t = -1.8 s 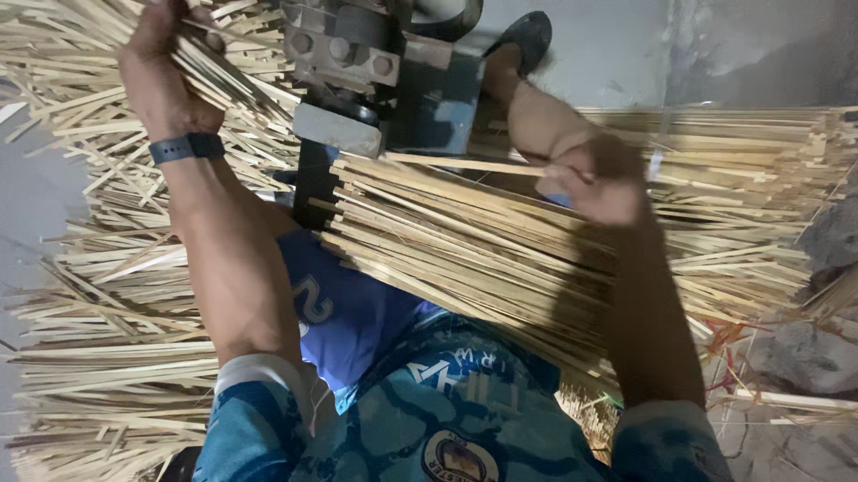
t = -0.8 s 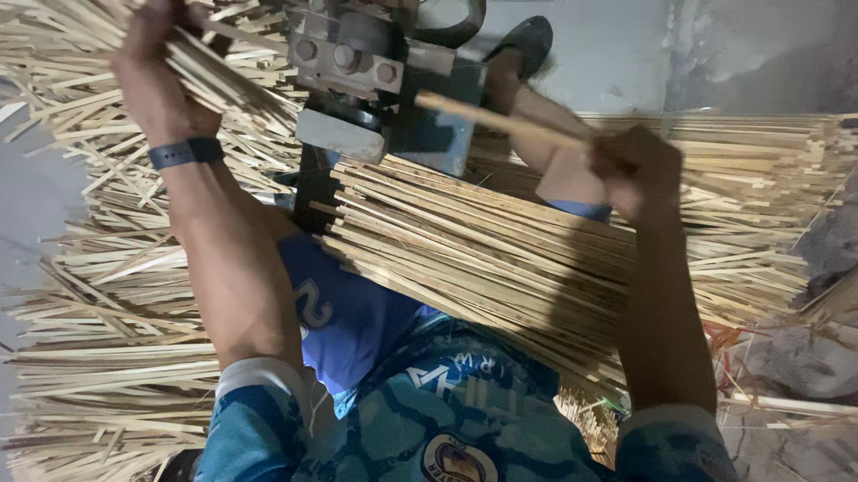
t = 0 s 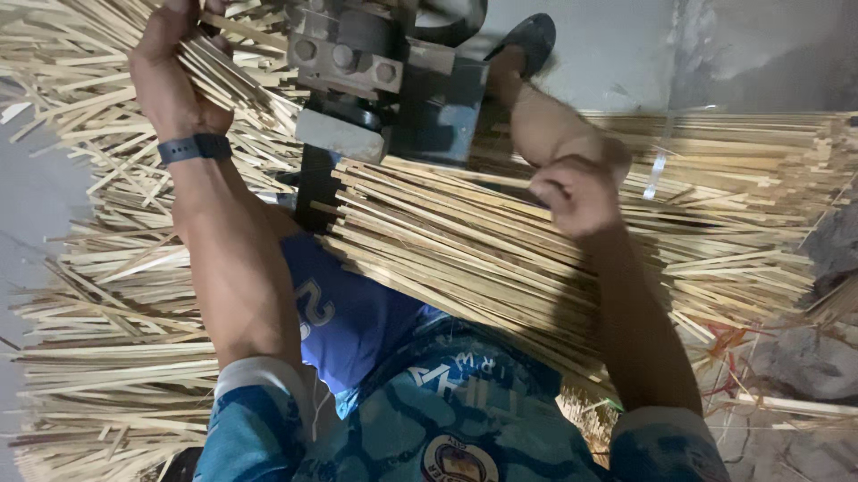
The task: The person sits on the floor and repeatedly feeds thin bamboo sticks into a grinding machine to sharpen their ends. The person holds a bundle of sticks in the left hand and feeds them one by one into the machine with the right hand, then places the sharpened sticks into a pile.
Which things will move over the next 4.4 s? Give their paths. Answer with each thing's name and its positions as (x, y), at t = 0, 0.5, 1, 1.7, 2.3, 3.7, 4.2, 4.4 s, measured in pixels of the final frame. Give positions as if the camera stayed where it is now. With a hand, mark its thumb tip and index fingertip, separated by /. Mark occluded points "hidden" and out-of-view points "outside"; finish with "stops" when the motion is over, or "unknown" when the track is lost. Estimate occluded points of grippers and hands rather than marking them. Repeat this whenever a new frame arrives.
handful of bamboo sticks: (208, 60) (203, 73) (216, 66) (207, 76) (223, 67) hidden (237, 65) (235, 63)
thin bamboo stick: hidden (483, 109) (250, 33) hidden hidden hidden hidden hidden
thin bamboo stick: hidden hidden (484, 185) (536, 127) hidden hidden hidden hidden
thin bamboo stick: hidden hidden hidden hidden hidden (485, 170) (461, 101) (429, 95)
right hand: (536, 182)/(537, 182) (552, 136)/(552, 133) (525, 187)/(530, 187) (586, 138)/(586, 142) (547, 167)/(553, 167) (571, 176)/(558, 165) (505, 136)/(510, 108) (506, 156)/(509, 139)

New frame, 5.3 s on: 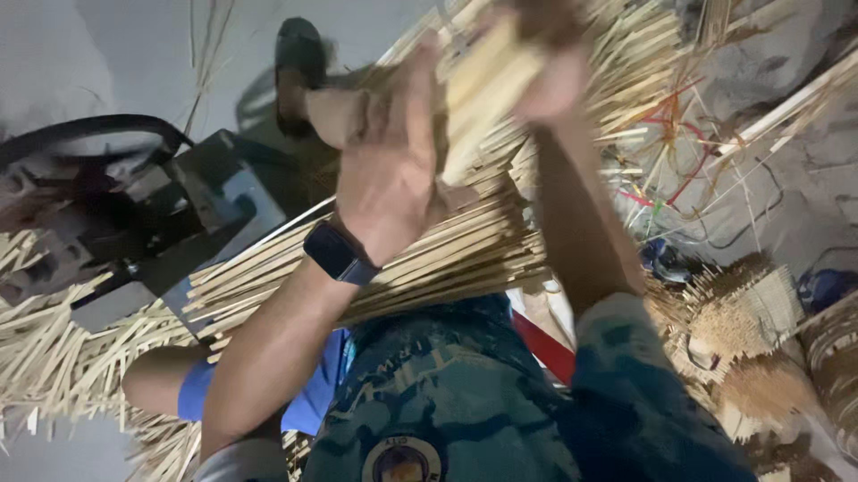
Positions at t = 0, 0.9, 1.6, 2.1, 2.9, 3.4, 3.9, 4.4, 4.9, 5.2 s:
large bundle of bamboo sticks: (382, 261) (375, 257) (363, 243) (346, 253) (354, 254) stops
handful of bamboo sticks: hidden hidden hidden hidden hidden hidden hidden (27, 322) (50, 309) (59, 294)
thin bamboo stick: hidden hidden hidden hidden (327, 144) (271, 158) hidden hidden hidden hidden
thin bamboo stick: hidden hidden hidden hidden hidden hidden (323, 187) (304, 137) (289, 147) (111, 249)
left hand: (453, 179)/(403, 56) (388, 305)/(327, 227) (349, 273)/(333, 246) (343, 300)/(277, 283) (31, 286)/(50, 290) (47, 264)/(60, 266) unknown
right hand: (516, 23)/(494, 9) (478, 48)/(489, 25) (381, 241)/(347, 187) (351, 187)/(345, 176) (385, 100)/(390, 100) (319, 159)/(310, 128) (363, 147)/(362, 139) (374, 100)/(374, 93) (337, 133)/(330, 116) (361, 175)/(356, 167)

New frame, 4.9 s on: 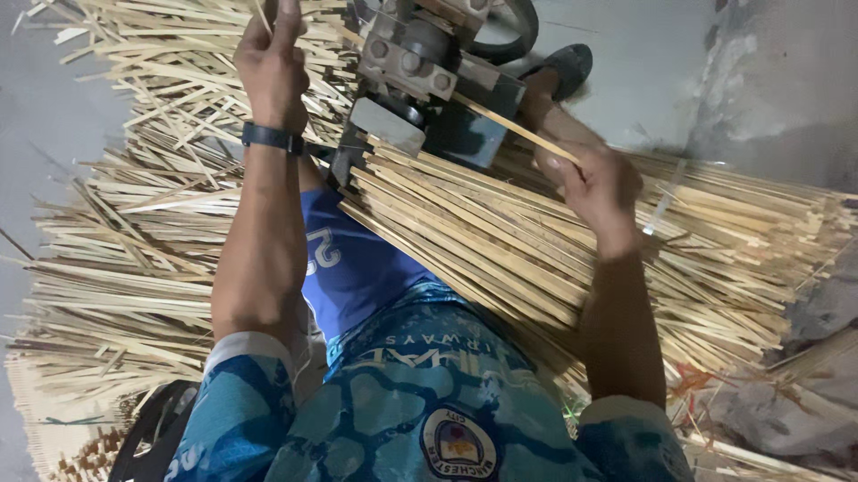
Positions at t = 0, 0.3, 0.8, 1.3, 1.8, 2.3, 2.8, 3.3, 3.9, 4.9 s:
handful of bamboo sticks: (265, 20) (278, 16) (275, 17) (271, 18) (261, 16) (265, 41) (277, 17) (271, 51) (277, 10) (219, 10)
thin bamboo stick: (516, 129) (343, 35) hidden hidden hidden hidden hidden hidden hidden hidden
thin bamboo stick: hidden hidden (498, 186) (519, 131) (329, 26) hidden hidden hidden hidden hidden
thin bamboo stick: hidden hidden hidden hidden (506, 182) (531, 160) (513, 130) hidden hidden hidden
thin bamboo stick: hidden hidden hidden hidden hidden hidden hidden (535, 187) (500, 123) hidden
left hand: (286, 8)/(290, 3) outside/(300, 16) outside (300, 1)/(300, 10) outside outside/(238, 1) outside/(297, 10) outside outside/(306, 6) outside
right hand: (556, 163)/(564, 147) (529, 200)/(532, 191) (560, 205)/(563, 203) (562, 165)/(572, 156) (582, 192)/(583, 195) (611, 205)/(606, 203) (550, 193)/(568, 159) (610, 205)/(618, 198) (571, 216)/(581, 205) (536, 205)/(538, 197)

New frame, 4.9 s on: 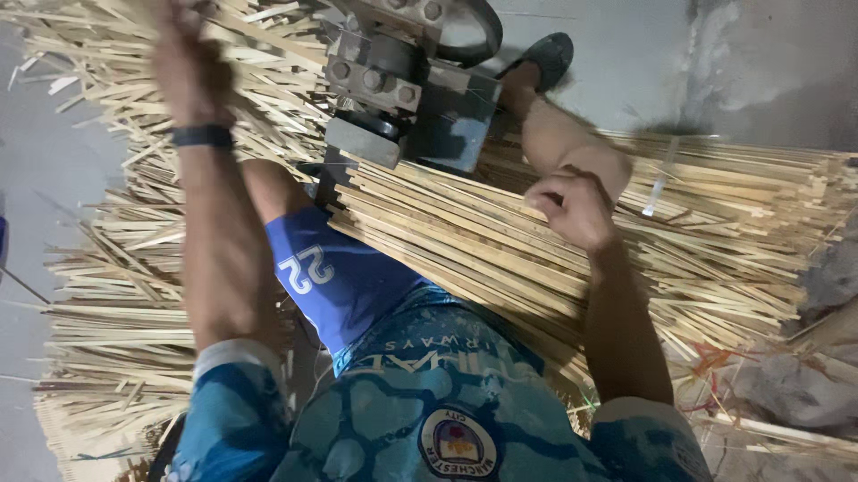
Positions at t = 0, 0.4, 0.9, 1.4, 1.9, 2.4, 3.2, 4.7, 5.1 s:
handful of bamboo sticks: (194, 47) (228, 67) (230, 67) (250, 60) (230, 55) (248, 63) (245, 64) (245, 65) (257, 62)
thin bamboo stick: hidden (487, 187) (519, 135) hidden hidden hidden hidden hidden hidden
thin bamboo stick: hidden hidden hidden (500, 187) (497, 129) hidden hidden hidden hidden
thin bamboo stick: hidden hidden hidden hidden hidden (500, 181) (525, 129) hidden hidden
left hand: (197, 4)/outside outside (224, 20)/(245, 36) (237, 5)/(262, 27) outside/(228, 19) (218, 3)/(245, 21) (242, 14)/(249, 26) outside/(230, 18) (245, 2)/(255, 21)
right hand: (529, 200)/(529, 192) (544, 204)/(544, 198) (610, 167)/(614, 179) (532, 187)/(537, 183) (551, 162)/(556, 143) (574, 196)/(583, 188) (615, 153)/(622, 165) (600, 153)/(612, 163) (532, 175)/(546, 157)

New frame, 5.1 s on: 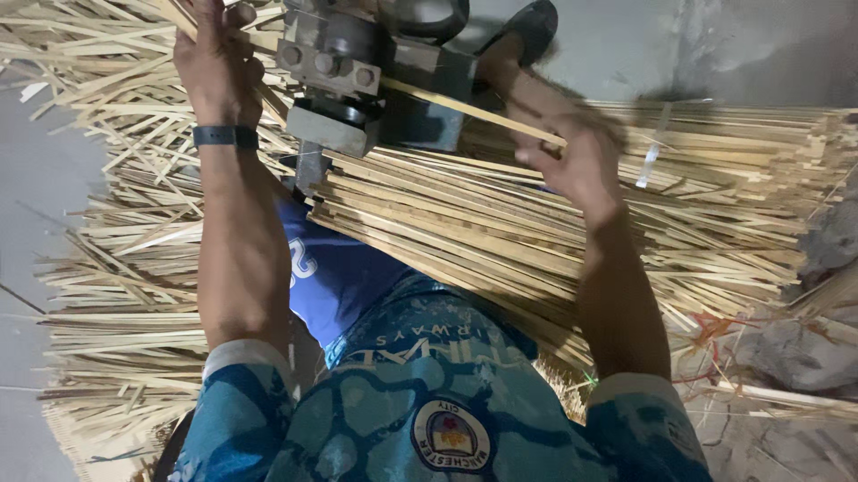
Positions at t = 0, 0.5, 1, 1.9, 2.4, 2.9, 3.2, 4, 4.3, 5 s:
handful of bamboo sticks: (221, 54) (213, 69) (221, 62) (200, 67) (219, 58) (447, 22) (507, 117) (233, 73) (237, 74) (249, 79)
thin bamboo stick: hidden (494, 151) (470, 108) hidden hidden hidden hidden hidden hidden hidden
thin bamboo stick: hidden hidden hidden (497, 112) (277, 42) hidden hidden hidden hidden hidden
thin bamboo stick: hidden hidden hidden hidden hidden hidden hidden hidden (483, 153) (455, 95)
left hand: outside/(215, 9) outside/(187, 10) outside/(214, 19) (174, 6)/(185, 28) (211, 3)/(216, 14) (326, 44)/(329, 29) (421, 100)/(429, 71) (224, 10)/(237, 27) outside/(202, 8) (229, 6)/(233, 19)
right hand: (517, 154)/(530, 133) (585, 162)/(583, 165) (505, 146)/(515, 120) (559, 138)/(571, 129) (490, 178)/(495, 159) (508, 175)/(512, 163) (566, 143)/(571, 132) (521, 146)/(529, 138) (555, 153)/(555, 156) (497, 172)/(496, 163)

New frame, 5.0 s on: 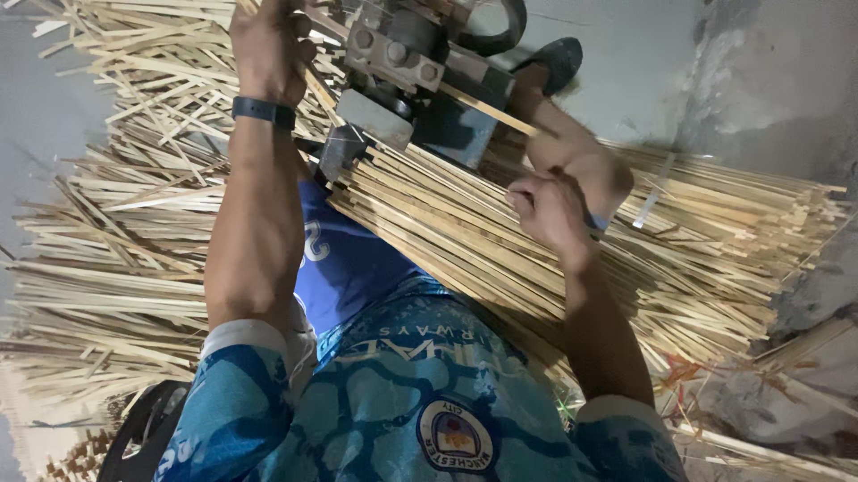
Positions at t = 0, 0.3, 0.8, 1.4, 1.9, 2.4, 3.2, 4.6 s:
handful of bamboo sticks: (288, 56) (285, 56) (280, 53) (272, 51) (258, 52) (277, 48) (249, 39) (241, 26)
thin bamboo stick: hidden (503, 160) (503, 120) hidden hidden hidden hidden hidden
thin bamboo stick: hidden hidden hidden hidden (509, 168) (499, 118) hidden hidden
left hand: outside outside outside/(280, 4) outside outside outside outside outside
right hand: (512, 189)/(512, 180) (554, 178)/(555, 181) (505, 156)/(507, 149) (540, 197)/(538, 194) (572, 195)/(569, 185) (526, 169)/(529, 162) (573, 187)/(581, 181) (555, 154)/(558, 146)

